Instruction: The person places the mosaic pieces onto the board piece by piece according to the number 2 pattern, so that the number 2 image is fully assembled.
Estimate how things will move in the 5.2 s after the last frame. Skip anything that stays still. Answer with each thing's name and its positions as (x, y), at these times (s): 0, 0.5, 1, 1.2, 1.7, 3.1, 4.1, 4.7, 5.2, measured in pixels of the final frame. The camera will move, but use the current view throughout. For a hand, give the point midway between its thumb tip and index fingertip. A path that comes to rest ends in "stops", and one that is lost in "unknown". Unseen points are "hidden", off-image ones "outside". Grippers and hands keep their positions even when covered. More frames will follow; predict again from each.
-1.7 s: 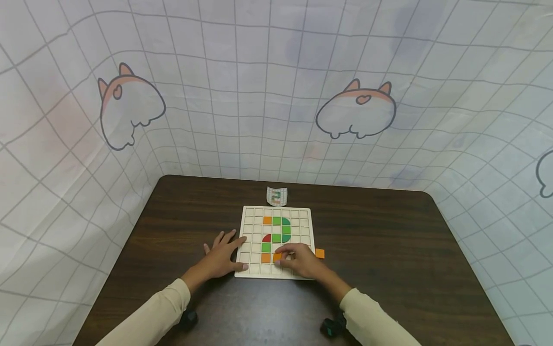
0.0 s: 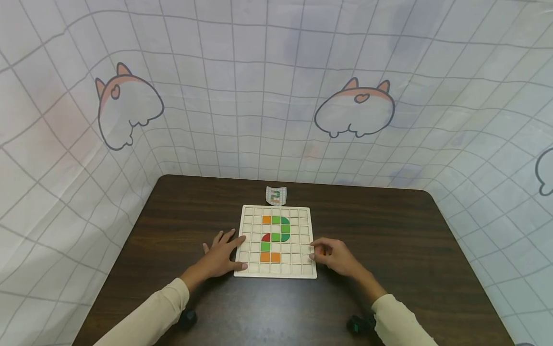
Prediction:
orange square mosaic tile: (319, 252) (319, 252) (319, 252) (319, 252) (319, 253) (295, 255) (286, 255) stops
right hand: (308, 248) (317, 250) (315, 249) (315, 249) (315, 250) (292, 253) (282, 254) stops

